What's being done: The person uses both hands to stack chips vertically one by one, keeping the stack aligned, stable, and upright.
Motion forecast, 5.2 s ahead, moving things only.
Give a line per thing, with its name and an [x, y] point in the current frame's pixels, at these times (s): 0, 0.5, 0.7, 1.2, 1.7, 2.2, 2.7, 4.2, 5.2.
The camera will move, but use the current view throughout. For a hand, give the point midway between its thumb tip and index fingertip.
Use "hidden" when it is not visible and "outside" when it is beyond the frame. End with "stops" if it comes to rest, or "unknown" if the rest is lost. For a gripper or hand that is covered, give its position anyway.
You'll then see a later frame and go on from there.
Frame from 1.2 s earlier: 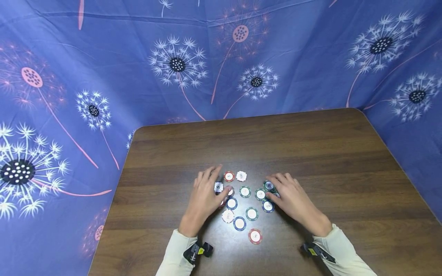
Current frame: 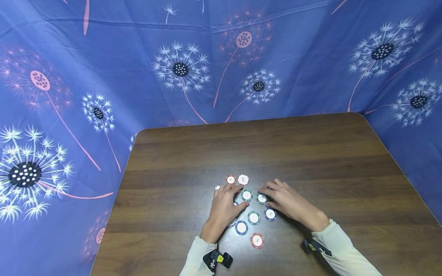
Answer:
green poker chip: [262, 199] [263, 197] [262, 196] [254, 195] [250, 195] [247, 196] [247, 196] [247, 196] hidden
green poker chip: [272, 189] [272, 189] [272, 189] [272, 189] [272, 189] [272, 189] [272, 189] [274, 187] [253, 196]
right hand: [267, 200] [267, 199] [267, 198] [258, 196] [254, 196] [253, 196] [272, 189] [279, 189] [258, 194]

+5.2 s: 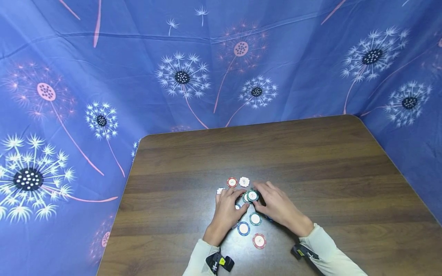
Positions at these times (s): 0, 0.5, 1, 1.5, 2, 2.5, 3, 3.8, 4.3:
green poker chip: hidden hidden hidden [280, 201] [280, 201] [281, 201] [282, 200] [265, 193] [249, 197]
right hand: [258, 194] [255, 196] [254, 197] [273, 195] [284, 202] [285, 203] [286, 201] [269, 195] [254, 198]

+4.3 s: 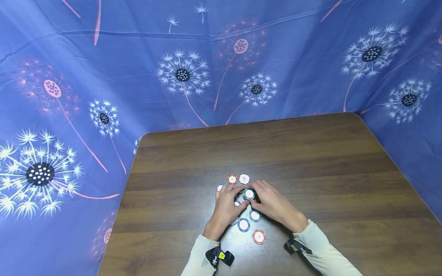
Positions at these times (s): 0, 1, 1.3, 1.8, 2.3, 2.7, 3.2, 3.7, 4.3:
blue poker chip: [273, 212] [273, 212] [273, 212] [273, 212] [272, 213] [273, 213] [271, 212] [260, 201] [249, 195]
right hand: [253, 195] [255, 197] [261, 201] [276, 214] [276, 216] [278, 216] [275, 214] [265, 203] [252, 195]

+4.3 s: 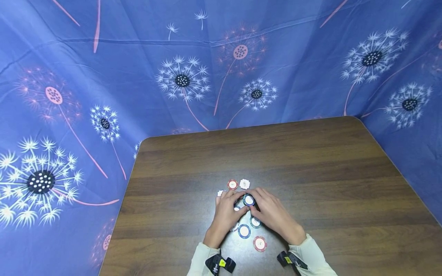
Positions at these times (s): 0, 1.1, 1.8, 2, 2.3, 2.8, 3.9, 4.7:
green poker chip: [256, 222] [256, 222] [256, 222] [256, 222] [256, 222] [257, 223] [252, 204] [251, 200]
right hand: [253, 200] [261, 212] [260, 225] [260, 224] [260, 224] [262, 225] [258, 206] [255, 201]

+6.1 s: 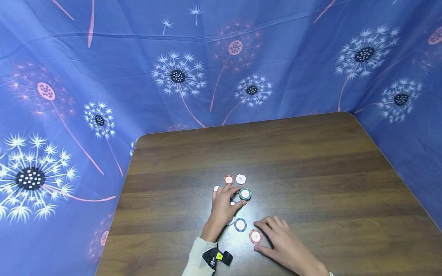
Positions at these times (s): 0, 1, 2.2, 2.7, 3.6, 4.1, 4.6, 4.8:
red poker chip: [256, 236] [256, 238] [251, 224] [245, 211] [244, 195] stops
right hand: [259, 239] [260, 242] [255, 226] [249, 213] [248, 197] [249, 195] [253, 194] [253, 194]

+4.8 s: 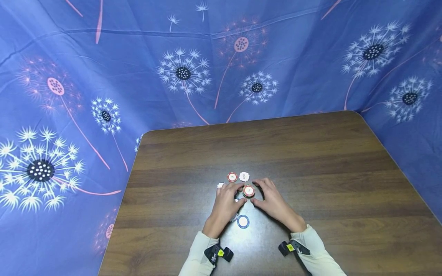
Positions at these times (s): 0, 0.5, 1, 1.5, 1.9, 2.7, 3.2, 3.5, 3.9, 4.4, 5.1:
white poker chip: [244, 176] [244, 176] [244, 176] [245, 177] [242, 177] [247, 189] stops
left hand: [250, 193] [247, 190] [245, 174] [250, 177] [246, 179] [251, 191] [253, 192] [253, 190] [242, 175] [237, 176] [235, 178]

